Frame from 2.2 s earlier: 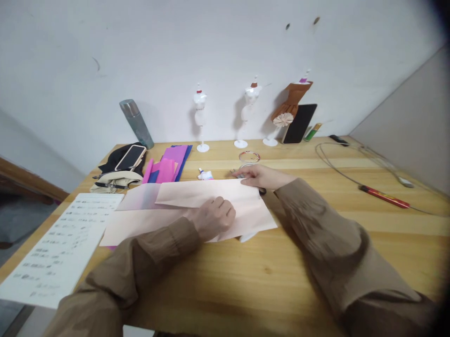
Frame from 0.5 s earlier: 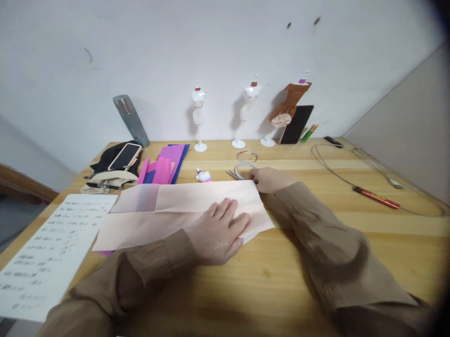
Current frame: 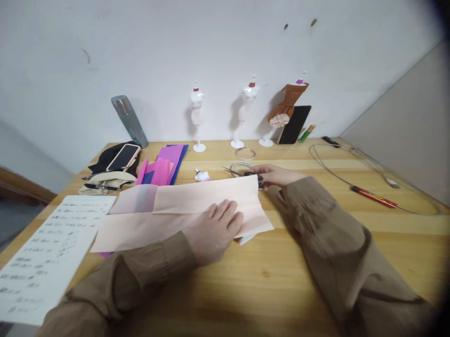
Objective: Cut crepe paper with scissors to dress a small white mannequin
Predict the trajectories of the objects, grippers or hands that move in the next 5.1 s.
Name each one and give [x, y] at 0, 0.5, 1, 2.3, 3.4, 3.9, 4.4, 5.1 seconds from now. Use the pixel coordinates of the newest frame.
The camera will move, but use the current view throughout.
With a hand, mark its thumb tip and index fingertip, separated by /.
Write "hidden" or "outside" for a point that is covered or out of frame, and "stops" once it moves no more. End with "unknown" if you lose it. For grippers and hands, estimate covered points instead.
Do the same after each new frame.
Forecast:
black-handled scissors: [250, 177] [264, 154] [258, 155] [288, 188] [276, 190] stops
left hand: [230, 235]/[239, 217] [236, 250]/[242, 231] [236, 245]/[242, 228] [241, 235]/[247, 235] [235, 249]/[245, 237] [234, 252]/[248, 239] [232, 251]/[247, 238] [235, 253]/[249, 240]
right hand: [251, 181]/[247, 180] [256, 155]/[248, 153] [254, 160]/[245, 146] [299, 192]/[278, 182] [288, 193]/[268, 186] [290, 194]/[270, 188] [290, 193]/[271, 192] [294, 193]/[272, 192]

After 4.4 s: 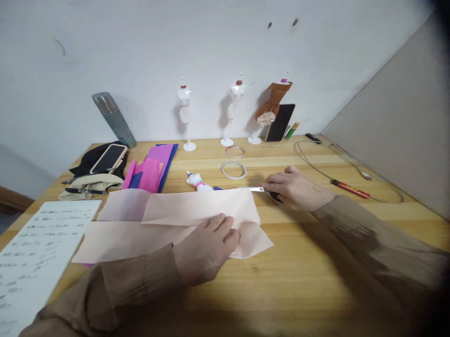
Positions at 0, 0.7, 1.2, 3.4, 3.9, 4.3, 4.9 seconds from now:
pale pink crepe paper sheet: [172, 224] [172, 225] [172, 225] [160, 217] [162, 183] [195, 161] [128, 64]
black-handled scissors: [263, 190] [264, 189] [266, 189] [264, 182] [251, 196] [260, 218] [260, 218]
small white mannequin with pink band: [202, 186] [202, 186] [202, 186] [202, 186] [202, 186] [219, 209] [233, 192]
left hand: [222, 252]/[237, 237] [225, 253]/[238, 238] [225, 253]/[238, 239] [196, 218]/[206, 214] [158, 189]/[153, 208] [176, 173]/[173, 186] [74, 51]/[118, 46]
right hand: [276, 190]/[259, 189] [280, 190]/[260, 189] [283, 189]/[262, 189] [265, 190]/[254, 185] [255, 200]/[252, 202] [211, 200]/[194, 176] [227, 188]/[217, 169]

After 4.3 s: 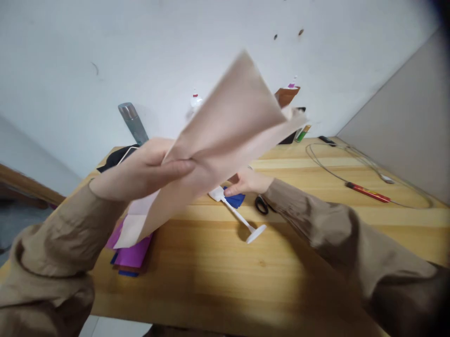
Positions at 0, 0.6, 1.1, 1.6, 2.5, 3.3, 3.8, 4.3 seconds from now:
pale pink crepe paper sheet: [207, 154] [158, 83] [233, 63] [231, 75] [210, 62] [201, 198] [190, 199] [193, 197]
small white mannequin with pink band: [228, 203] [242, 190] [258, 195] [260, 199] stops
left hand: [193, 163]/[189, 174] [127, 78]/[151, 71] [219, 74]/[239, 55] [210, 89]/[213, 80] [191, 106]/[188, 98] [186, 186]/[185, 172] [182, 183]/[197, 166] [183, 187]/[190, 186]
right hand: [220, 193]/[205, 173] [235, 186]/[226, 169] [231, 185]/[227, 149] [232, 155]/[231, 147] [244, 80]/[254, 95] unknown

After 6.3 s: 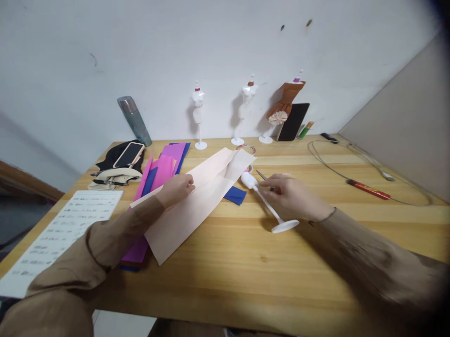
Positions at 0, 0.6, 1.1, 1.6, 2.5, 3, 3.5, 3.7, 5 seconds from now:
pale pink crepe paper sheet: [195, 197] [192, 195] [176, 196] [180, 178] [146, 196] [136, 136] [217, 97] [224, 107] [204, 196]
black-handled scissors: [266, 182] hidden hidden [281, 191] stops
left hand: [192, 187]/[192, 189] [143, 251]/[171, 216] [152, 246]/[174, 208] [148, 185]/[154, 177] unknown

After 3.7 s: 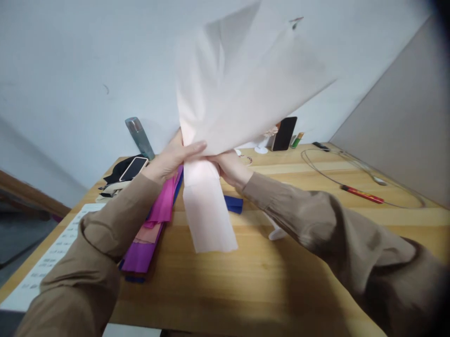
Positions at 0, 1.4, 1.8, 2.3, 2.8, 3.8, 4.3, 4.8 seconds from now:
pale pink crepe paper sheet: [218, 126] [205, 204] [208, 212] [203, 204] [206, 206] [207, 204] [212, 205] [202, 204]
left hand: [212, 147]/[206, 122] [184, 200]/[208, 205] [186, 207]/[208, 210] [162, 193]/[177, 194] [188, 189]/[198, 183] [215, 223]/[224, 233] [224, 214]/[226, 209] [217, 213]/[215, 205]
right hand: [203, 158]/[202, 149] [250, 189]/[251, 182] [240, 207]/[222, 186] [240, 199]/[232, 195] [236, 216]/[223, 202] [235, 212]/[236, 209] [239, 208]/[235, 209] [281, 201]/[276, 195]

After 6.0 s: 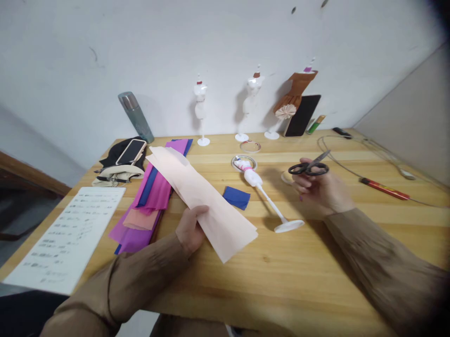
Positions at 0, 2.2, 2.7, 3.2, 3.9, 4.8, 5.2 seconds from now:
pale pink crepe paper sheet: [200, 198] [191, 188] [196, 183] [195, 183] [194, 167] stops
black-handled scissors: [310, 167] [263, 246] [258, 242] [258, 242] [255, 199] [259, 199] [260, 199]
left hand: [210, 207]/[210, 197] [198, 197]/[205, 193] [200, 181]/[208, 177] [198, 181]/[210, 180] [207, 163]/[213, 156] unknown
right hand: [304, 167]/[295, 159] [295, 250]/[251, 267] [282, 250]/[244, 262] [282, 247]/[239, 251] [278, 197]/[236, 212] [283, 201]/[243, 207] [285, 203]/[245, 206]

